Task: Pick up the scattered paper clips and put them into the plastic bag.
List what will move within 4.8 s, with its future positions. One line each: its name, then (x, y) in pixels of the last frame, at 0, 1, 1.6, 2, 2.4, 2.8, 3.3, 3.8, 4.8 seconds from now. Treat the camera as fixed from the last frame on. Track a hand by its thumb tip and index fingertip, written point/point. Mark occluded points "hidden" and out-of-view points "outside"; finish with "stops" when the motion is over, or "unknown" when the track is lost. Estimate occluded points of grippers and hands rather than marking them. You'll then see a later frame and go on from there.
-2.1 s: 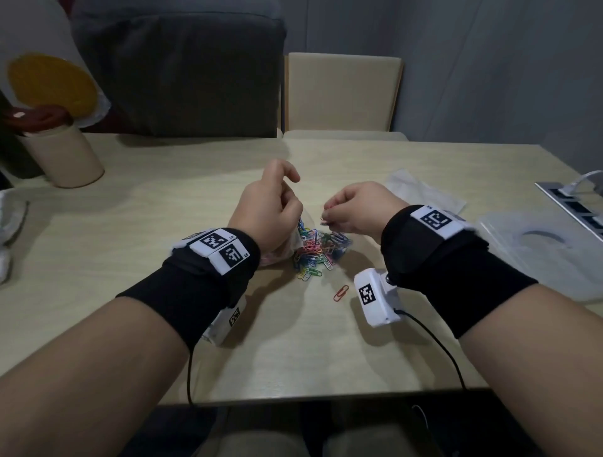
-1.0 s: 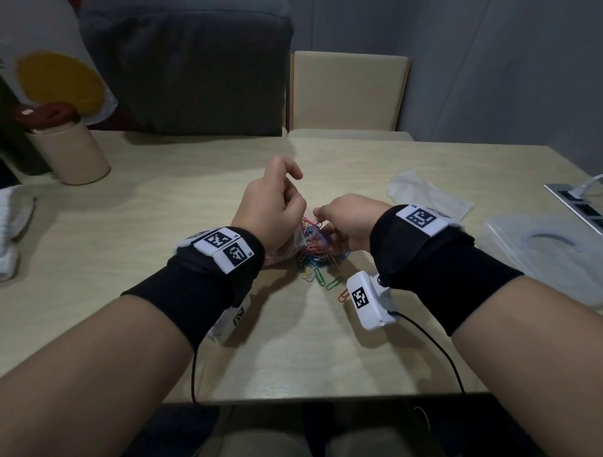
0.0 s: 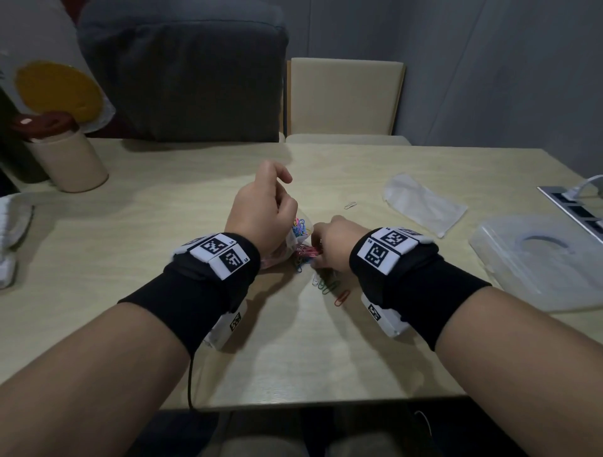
translucent zip bag for paper clips: (288, 245) (281, 249) (271, 233) (280, 211) (265, 246) (294, 248) (304, 242) (307, 238) (285, 245)
bunch of colorful paper clips: (311, 256) (315, 252) (319, 258) (319, 258) (319, 258) (319, 258) (330, 261) (327, 260) (318, 281)
left hand: (282, 198)/(287, 180) (281, 196)/(287, 180) (264, 173)/(268, 155) (246, 154)/(247, 142) (262, 175)/(260, 156) (293, 193)/(293, 177) (295, 196)/(296, 180) (293, 195)/(295, 182) (278, 194)/(280, 180)
right hand: (312, 263)/(319, 241) (302, 213)/(294, 210) (298, 196)/(310, 214) (297, 163)/(304, 177) (299, 204)/(299, 222) (402, 227)/(400, 227) (362, 240)/(360, 245) (344, 238)/(340, 231) (317, 264)/(293, 250)

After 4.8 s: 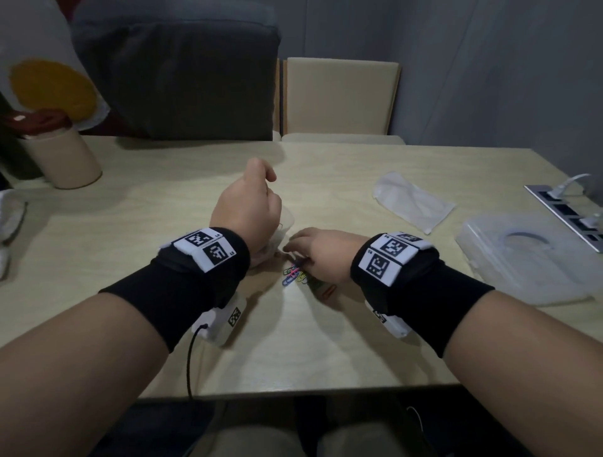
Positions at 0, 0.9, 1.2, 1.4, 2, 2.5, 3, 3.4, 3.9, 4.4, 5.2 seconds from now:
translucent zip bag for paper clips: (273, 240) (263, 236) (284, 250) (284, 248) (298, 240) (290, 246) (290, 242) stops
bunch of colorful paper clips: (305, 275) (309, 279) (323, 271) (316, 272) (320, 259) (316, 256) (317, 264) (305, 273) (312, 261) (322, 250) (322, 273)
left hand: (266, 190)/(268, 177) (257, 181)/(257, 166) (289, 200)/(292, 186) (288, 199)/(293, 186) (298, 199)/(298, 187) (292, 198)/(295, 184) (285, 192)/(288, 178) (275, 188)/(276, 174) (277, 188)/(278, 174) stops
right hand: (305, 259)/(282, 246) (318, 262)/(302, 265) (336, 296)/(338, 233) (316, 298)/(313, 243) (335, 249)/(331, 249) (305, 217)/(299, 218) (334, 216)/(330, 222) (289, 265)/(309, 247) (316, 259)/(317, 251) (325, 252)/(326, 245) (332, 251)/(338, 248)

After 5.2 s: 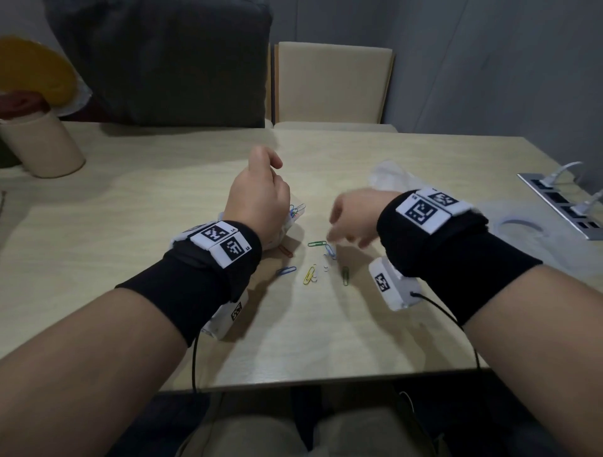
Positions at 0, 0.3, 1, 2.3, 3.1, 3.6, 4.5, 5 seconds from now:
bunch of colorful paper clips: (318, 262) (318, 262) (311, 256) (294, 210) (289, 206) stops
left hand: (273, 177)/(276, 162) (272, 178)/(277, 164) (272, 177)/(276, 164) (271, 176)/(273, 161) (262, 171)/(264, 158) stops
right hand: (329, 240)/(334, 236) (347, 278)/(352, 278) (313, 260)/(317, 249) (326, 188)/(313, 189) (281, 269)/(282, 257) (297, 250)/(298, 253) (311, 219)/(303, 222) (265, 257)/(300, 255)

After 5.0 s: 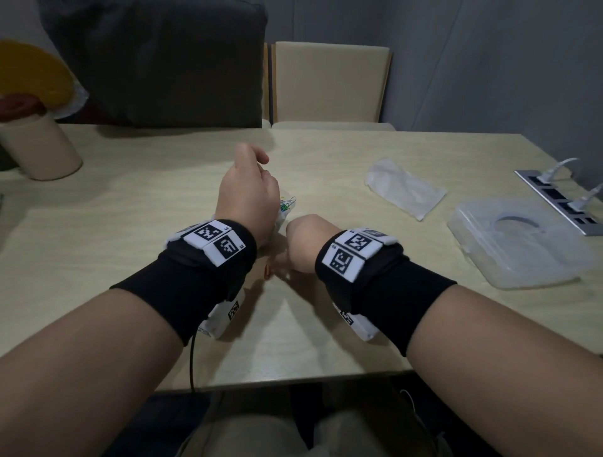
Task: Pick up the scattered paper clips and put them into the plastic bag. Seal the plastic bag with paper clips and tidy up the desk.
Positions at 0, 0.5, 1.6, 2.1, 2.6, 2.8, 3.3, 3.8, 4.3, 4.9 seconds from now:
translucent zip bag for paper clips: (281, 217) (282, 213) (290, 223) (362, 228) (425, 227) (427, 225) (453, 206) (437, 233) (438, 223) (365, 212)
bunch of colorful paper clips: (285, 206) (287, 207) (299, 217) (379, 228) (446, 241) (445, 239) (472, 221) (458, 249) (453, 239) (376, 216)
left hand: (259, 171)/(261, 158) (260, 173)/(261, 159) (278, 173)/(281, 162) (361, 163)/(365, 154) (416, 173)/(421, 165) (419, 174)/(420, 165) (406, 177)/(411, 167) (463, 187)/(449, 177) (399, 175)/(393, 179) (343, 178)/(330, 162)
right hand: (262, 256)/(298, 254) (270, 265)/(285, 259) (322, 257)/(340, 259) (407, 203)/(411, 218) (462, 203)/(438, 176) (439, 215)/(435, 207) (490, 165)/(489, 172) (451, 185)/(445, 191) (483, 181)/(474, 188) (406, 238)/(411, 236)

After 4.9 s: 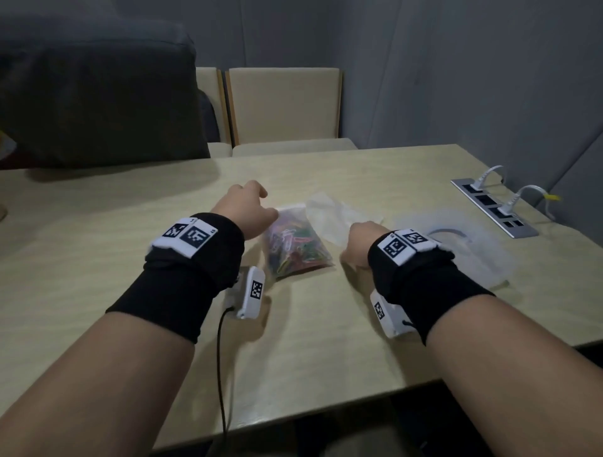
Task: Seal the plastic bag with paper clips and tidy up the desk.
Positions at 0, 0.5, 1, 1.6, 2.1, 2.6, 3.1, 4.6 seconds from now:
bunch of colorful paper clips: (296, 250) hidden hidden hidden (317, 256) stops
empty translucent plastic bag: (337, 218) (349, 232) (383, 232) (443, 213) (458, 256) (457, 254) hidden hidden
clear plastic box with lid: (454, 247) (454, 247) (455, 253) (462, 259) (474, 258) (469, 256) (454, 254) (430, 252)
left hand: (273, 209)/(262, 193) (345, 214)/(329, 214) (348, 221)/(366, 217) (388, 202)/(400, 196) (446, 274)/(428, 271) (436, 261)/(416, 266) (393, 203)/(393, 204) (366, 233)/(351, 222)
right hand: (348, 260)/(355, 256) (356, 255)/(362, 257) (426, 291)/(443, 251) (487, 221)/(489, 215) (504, 213)/(495, 215) (489, 219)/(488, 215) (433, 267)/(444, 234) (465, 251)/(473, 241)

